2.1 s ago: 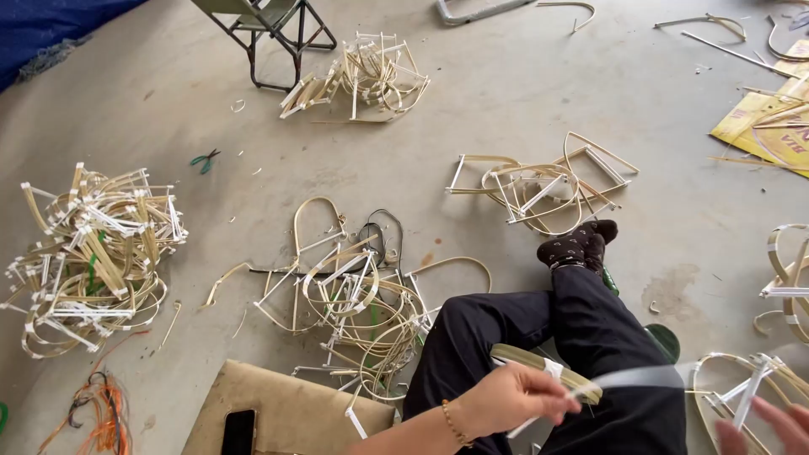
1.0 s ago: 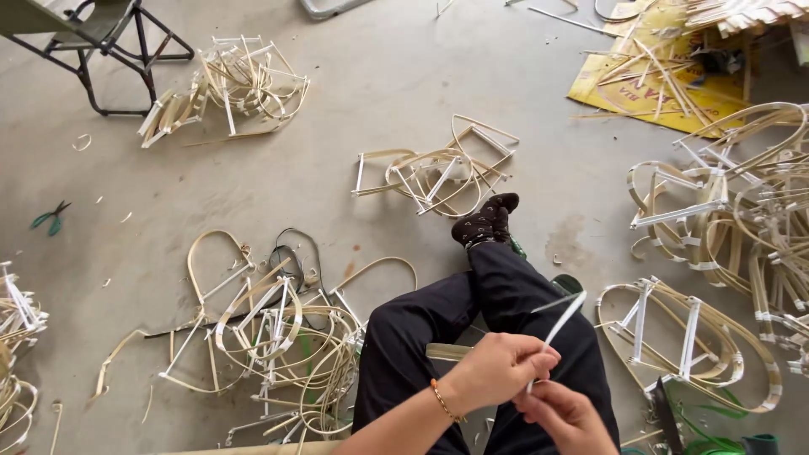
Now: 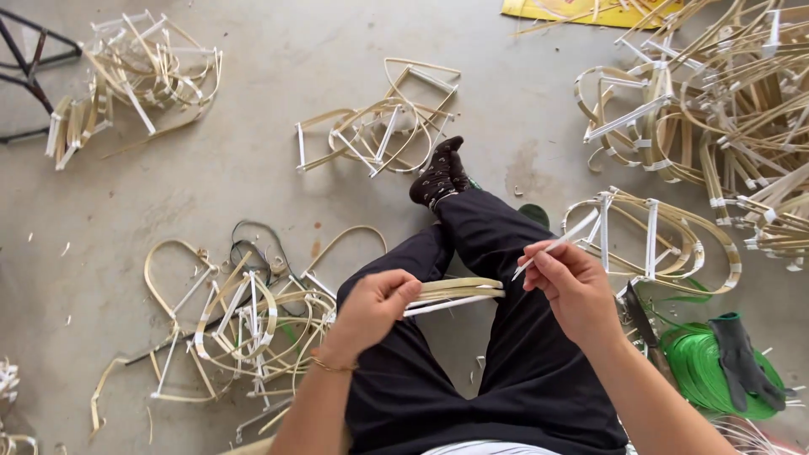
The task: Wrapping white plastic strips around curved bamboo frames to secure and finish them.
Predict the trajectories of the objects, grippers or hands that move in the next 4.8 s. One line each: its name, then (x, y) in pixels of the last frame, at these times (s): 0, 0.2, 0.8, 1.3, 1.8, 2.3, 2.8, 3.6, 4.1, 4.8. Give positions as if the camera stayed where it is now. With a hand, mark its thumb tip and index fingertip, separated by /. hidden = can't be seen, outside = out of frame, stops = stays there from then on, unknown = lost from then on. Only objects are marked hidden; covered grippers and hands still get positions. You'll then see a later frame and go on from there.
curved bamboo frame with white crossbars: (453, 293) (444, 332) (446, 337) (434, 326) (450, 325) (483, 335) (472, 341) (483, 336) (478, 343) (486, 338)
white plastic strip: (559, 243) (537, 226) (507, 237) (526, 418) (496, 413) (468, 260) (457, 297) (520, 415) (483, 269) (432, 285)
left hand: (417, 286)/(418, 297) (413, 300)/(414, 317) (432, 323)/(427, 346) (444, 331)/(441, 319) (450, 340)/(450, 312) (456, 354)/(460, 334) (437, 342)/(442, 346) (453, 333)/(461, 323) (462, 364)/(465, 340) (457, 363)/(459, 337)
right hand: (546, 256)/(533, 252) (514, 261)/(507, 251) (494, 296)/(493, 279) (467, 358)/(469, 354) (464, 348)/(467, 345) (459, 305)/(469, 310) (456, 329)/(464, 345) (473, 390)/(481, 383) (470, 287)/(473, 306) (458, 329)/(461, 341)

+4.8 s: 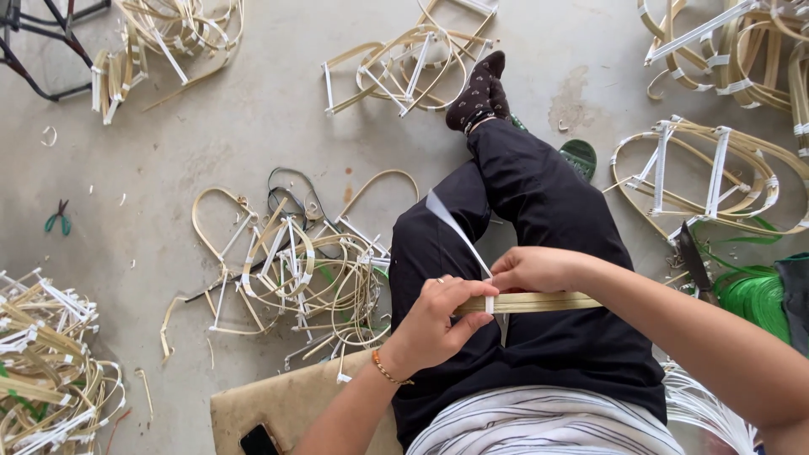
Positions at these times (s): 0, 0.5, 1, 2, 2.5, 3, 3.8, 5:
curved bamboo frame with white crossbars: (531, 302) (528, 293) (529, 301) (522, 298) (524, 294) (526, 217) (485, 222) (488, 219)
white plastic strip: (465, 240) (508, 361) (482, 231) (487, 232) (472, 231) (492, 248) hidden hidden
left hand: (490, 321)/(494, 295) (486, 299)/(490, 285) (490, 319)/(495, 291) (484, 318)/(486, 282) (468, 293)/(484, 277) (454, 245)/(463, 244) (456, 266)/(480, 273) (463, 262)/(483, 262)
right hand: (491, 286)/(493, 297) (491, 354)/(496, 335) (484, 273)/(507, 286) (483, 252)/(493, 272) (471, 263)/(482, 278) (519, 218)/(500, 206) (485, 250)/(486, 233) (488, 266)/(487, 255)

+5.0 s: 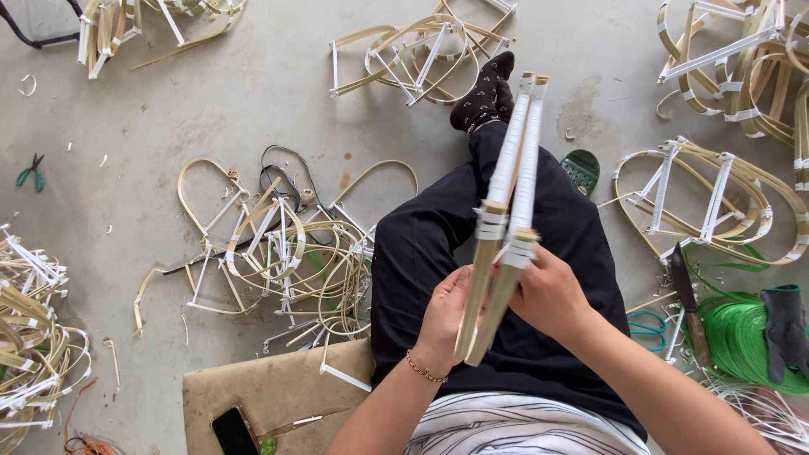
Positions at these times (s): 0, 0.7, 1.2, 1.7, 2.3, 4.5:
curved bamboo frame with white crossbars: (503, 227) (597, 242) (600, 248) (475, 197) (399, 194) (319, 145)
white plastic strip: hidden (494, 263) (492, 263) (495, 319) (491, 274) hidden
left hand: (472, 268)/(493, 271) (465, 260)/(486, 270) (466, 260)/(486, 269) (466, 251)/(484, 256) (463, 242)/(481, 247) unknown
right hand: (499, 276)/(499, 265) (477, 296)/(478, 278) (475, 289)/(478, 279) (514, 311)/(508, 283) (536, 290)/(527, 288) (383, 252)/(389, 252)

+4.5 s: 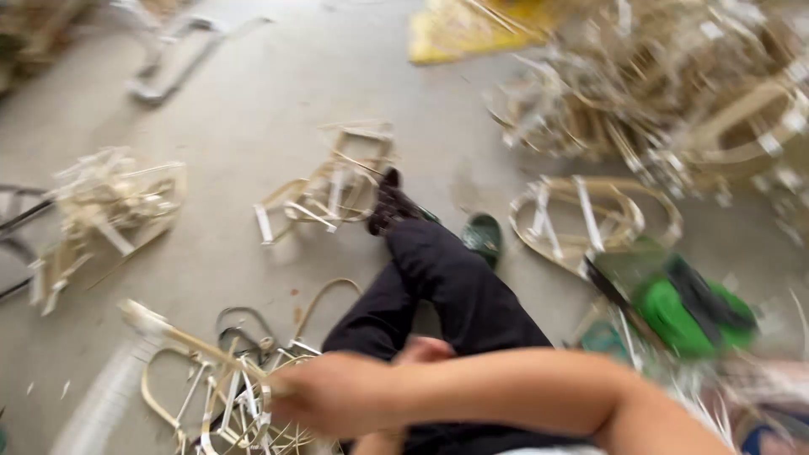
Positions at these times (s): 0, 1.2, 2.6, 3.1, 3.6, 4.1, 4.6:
curved bamboo frame with white crossbars: (190, 348) (422, 329) (356, 343) (403, 318) (425, 317) (416, 296) (360, 299)
white plastic strip: hidden (477, 452) (455, 445) (467, 363) (467, 390) hidden hidden
teal-handled scissors: (599, 339) (601, 384) (487, 398) (513, 401) (523, 404) (577, 356) (605, 377)
right hand: (275, 418)/(290, 411) (604, 394)/(580, 375) (485, 420)/(485, 380) (510, 419)/(517, 393) (508, 434)/(521, 400) (564, 381)/(579, 364) (705, 416)/(715, 421)

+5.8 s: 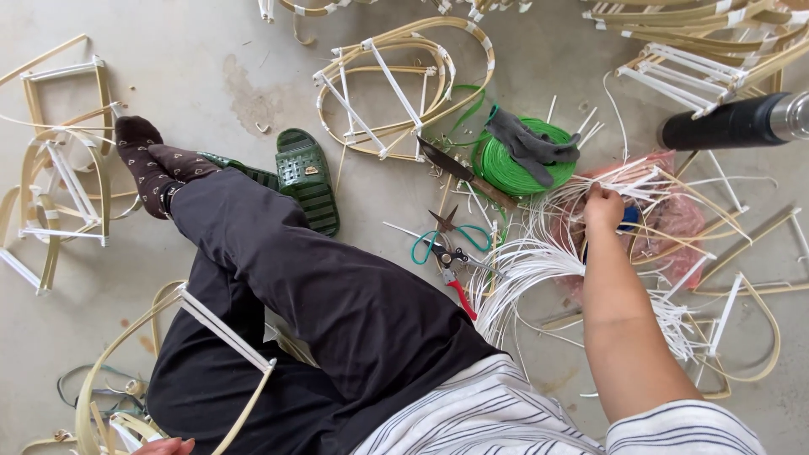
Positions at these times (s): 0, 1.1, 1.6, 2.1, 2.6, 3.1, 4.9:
curved bamboo frame with white crossbars: (174, 373) (178, 402) (198, 381) (252, 359) (216, 399) (220, 404) (117, 435)
teal-handled scissors: (447, 235) (447, 235) (472, 229) (452, 214) (370, 340) (361, 369) (315, 397)
white plastic strip: hidden (323, 338) (179, 235) (233, 241) (188, 308) (188, 324) hidden
left hand: (182, 454)/(198, 433) (140, 454)/(174, 447) (174, 397)/(186, 386) (280, 341)/(294, 331) (229, 377)/(249, 361) (239, 381)/(258, 370) outside/(57, 429)
right hand: (595, 182)/(594, 194) (469, 266)/(467, 263) (491, 235)/(494, 232) (464, 212)/(464, 201) (377, 361)/(368, 320) (376, 391)/(359, 346) unknown

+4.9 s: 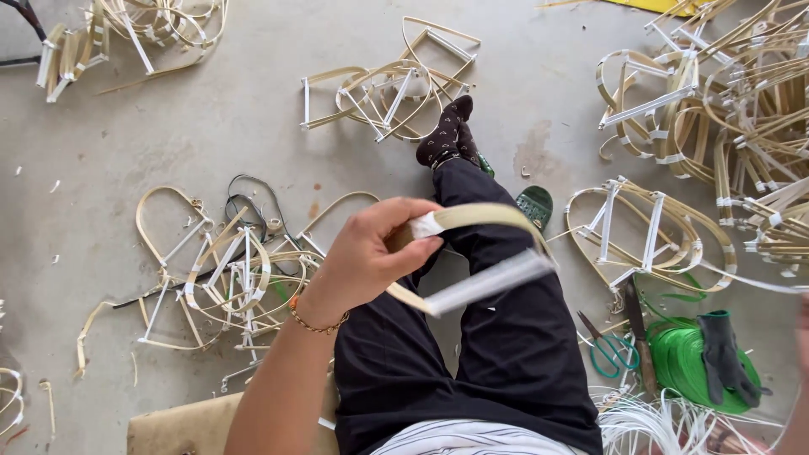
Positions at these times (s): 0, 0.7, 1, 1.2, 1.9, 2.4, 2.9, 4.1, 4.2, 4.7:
curved bamboo frame with white crossbars: (468, 253) (472, 317) (464, 319) (466, 314) (478, 339) (473, 339) (475, 343) (506, 349) (499, 355) (462, 339)
white plastic strip: hidden (528, 231) (535, 242) (523, 228) (571, 361) (545, 404) (550, 340) (500, 277) (555, 289) (571, 327)
left hand: (434, 246)/(436, 220) (429, 286)/(441, 260) (429, 280)/(442, 256) (431, 274)/(447, 246) (460, 334)/(459, 341) (454, 342)/(457, 341) (462, 346)/(471, 327) (461, 358)/(463, 336) (456, 361)/(457, 349) (450, 337)/(452, 337)

